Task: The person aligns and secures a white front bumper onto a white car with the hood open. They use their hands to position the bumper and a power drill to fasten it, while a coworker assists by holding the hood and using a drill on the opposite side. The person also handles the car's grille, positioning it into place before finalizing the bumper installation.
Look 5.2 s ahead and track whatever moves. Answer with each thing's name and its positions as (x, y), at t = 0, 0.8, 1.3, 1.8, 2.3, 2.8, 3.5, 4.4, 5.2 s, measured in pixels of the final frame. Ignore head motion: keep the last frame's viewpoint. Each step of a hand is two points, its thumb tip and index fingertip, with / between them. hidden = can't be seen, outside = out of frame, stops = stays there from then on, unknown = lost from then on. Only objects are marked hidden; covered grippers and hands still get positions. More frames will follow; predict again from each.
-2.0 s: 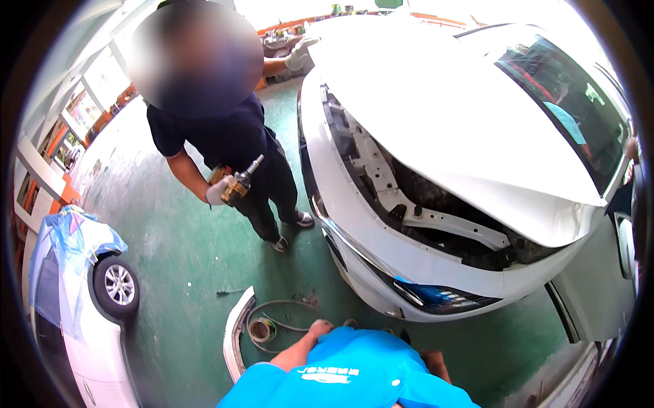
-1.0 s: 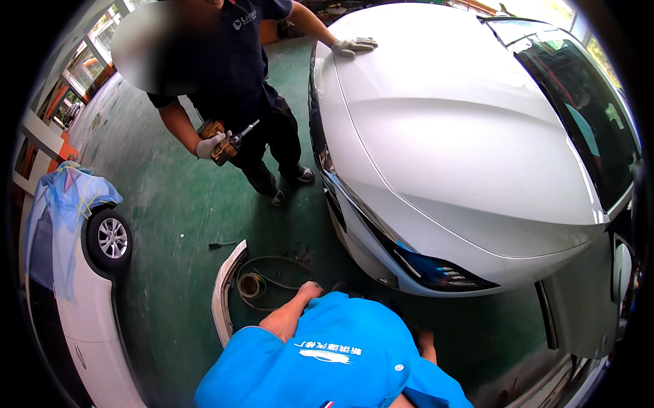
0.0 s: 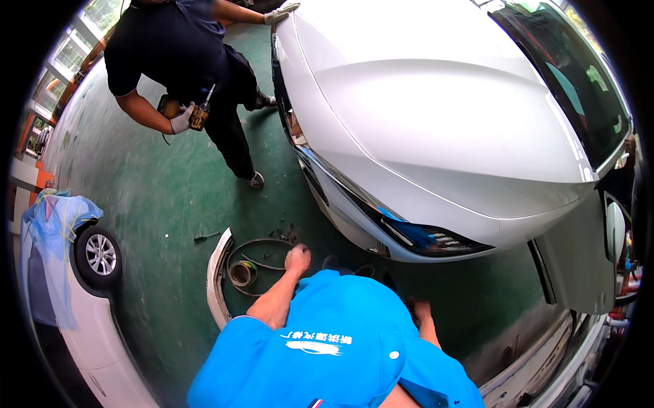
left hand: (308, 251)/(305, 249) (352, 117)/(331, 99) (353, 119)/(333, 100) (362, 171)/(329, 163) (368, 165)/(343, 156) (358, 177)/(353, 157) (370, 184)/(358, 164) (330, 166)/(318, 149) (325, 158)/(314, 142)
right hand: (409, 299)/(409, 301) (405, 316)/(402, 316) (412, 292)/(412, 294) (323, 131)/(333, 141) (330, 116)/(331, 124) (296, 121)/(311, 135) (262, 113)/(279, 123) (264, 120)/(277, 130) (261, 122)/(272, 132)

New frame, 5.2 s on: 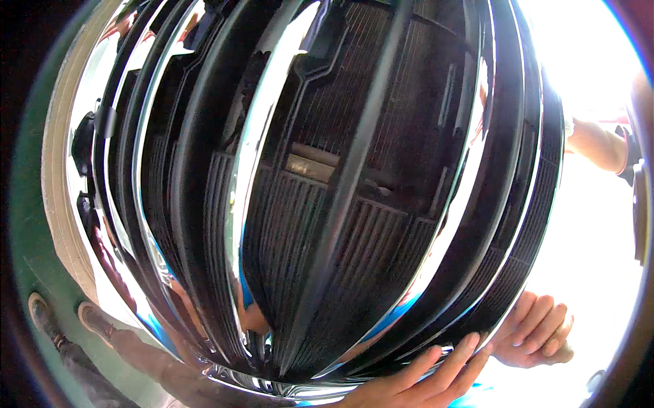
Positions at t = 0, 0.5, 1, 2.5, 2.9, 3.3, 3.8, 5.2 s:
left hand: (443, 362)/(469, 344) (436, 368)/(463, 353) (456, 362)/(483, 346) (398, 334)/(420, 314) (364, 359)/(376, 343) (341, 363)/(356, 350) (330, 368)/(356, 354) (367, 369)/(391, 374)
right hand: (573, 338)/(545, 352) (593, 326)/(576, 327) (611, 302)/(629, 260) (568, 283)/(522, 282) (499, 355)/(465, 340) outside/(399, 375) (411, 407)/(408, 393) (367, 395)/(357, 381)

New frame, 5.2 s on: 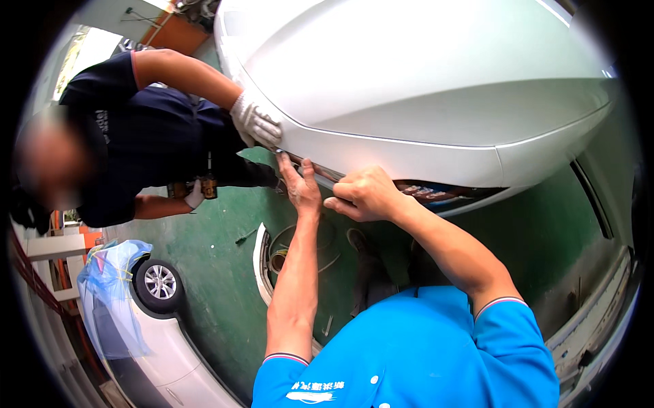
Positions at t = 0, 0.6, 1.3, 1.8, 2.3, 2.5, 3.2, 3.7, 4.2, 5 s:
left hand: (309, 161)/(282, 153) (359, 197)/(337, 175) (362, 193)/(339, 168) (336, 300)/(335, 305) (279, 180)/(273, 171) (273, 130)/(267, 119) (354, 168)/(340, 143) (381, 173)/(370, 145) (439, 192)/(442, 161) (397, 166)/(386, 140)
right hand: (331, 203)/(355, 198) (316, 288)/(355, 267) (352, 210)/(373, 204) (450, 256)/(456, 254) (463, 245)/(463, 253) (457, 246)/(457, 253) (466, 249)/(467, 254) (461, 248)/(461, 251) (467, 244)/(467, 245) (485, 228)/(484, 228)

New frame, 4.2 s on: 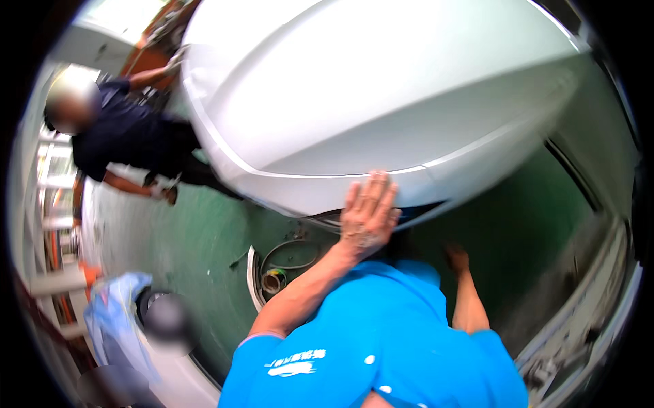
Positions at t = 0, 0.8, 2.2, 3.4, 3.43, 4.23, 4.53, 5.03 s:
left hand: (394, 212)/(392, 184) (352, 193)/(338, 170) (321, 223)/(315, 203) (313, 221)/(305, 202) stops
right hand: (446, 248)/(446, 248) (463, 230)/(462, 230) (427, 250)/(431, 256) stops

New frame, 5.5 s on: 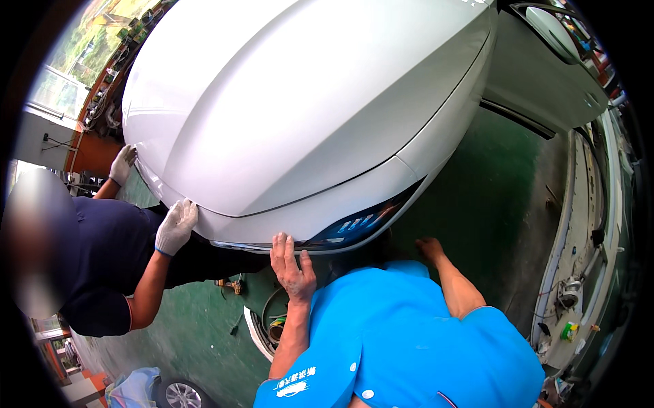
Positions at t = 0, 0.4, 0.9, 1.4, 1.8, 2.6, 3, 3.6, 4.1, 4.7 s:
left hand: (304, 253)/(290, 237) (304, 253)/(290, 237) (301, 247)/(286, 233) (292, 260)/(279, 246) (284, 277)/(273, 267) (287, 270)/(277, 262) (288, 285)/(283, 279) (300, 301)/(299, 298) (324, 308)/(325, 306) (334, 318)/(338, 317)
right hand: (415, 241)/(416, 246) (416, 236)/(418, 243) (448, 158)/(448, 163) (408, 101)/(415, 96) (399, 98)/(408, 93) (402, 108)/(406, 97) (401, 100)/(415, 99) (401, 99)/(420, 98) (411, 98)/(425, 101) (409, 93)/(424, 105)

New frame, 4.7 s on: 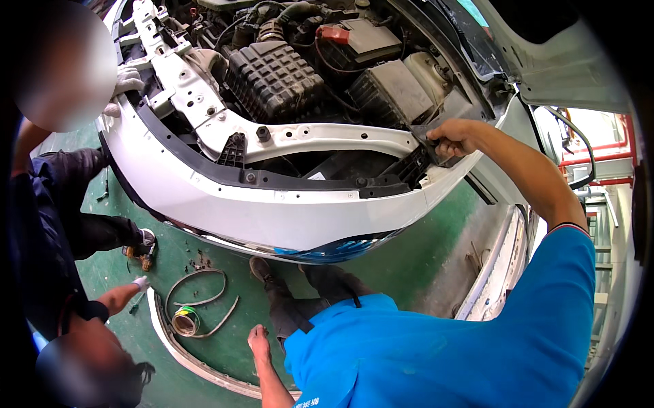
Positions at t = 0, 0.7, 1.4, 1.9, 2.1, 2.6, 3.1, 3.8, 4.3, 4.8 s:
black rubber hood bump stop: (432, 139) (433, 141) (433, 141) (430, 138) (430, 139) (416, 123) (458, 135) (430, 159) (414, 130) (425, 138)
left hand: (259, 325)/(261, 324) (265, 324)/(269, 324) (266, 325)/(271, 325) (265, 325)/(269, 325) (263, 323)/(266, 323) (256, 318)/(260, 319) (283, 303)/(282, 294) (418, 169)/(406, 149) (410, 133)/(404, 123) (416, 142)/(417, 132)
right hand: (426, 132)/(436, 149) (428, 135)/(437, 157) (428, 131)/(442, 155) (431, 151)/(445, 141) (423, 132)/(441, 152) (438, 139)/(435, 135) (449, 146)/(451, 138) (429, 180)/(430, 159) (439, 150)/(436, 136) (433, 152)/(431, 139)

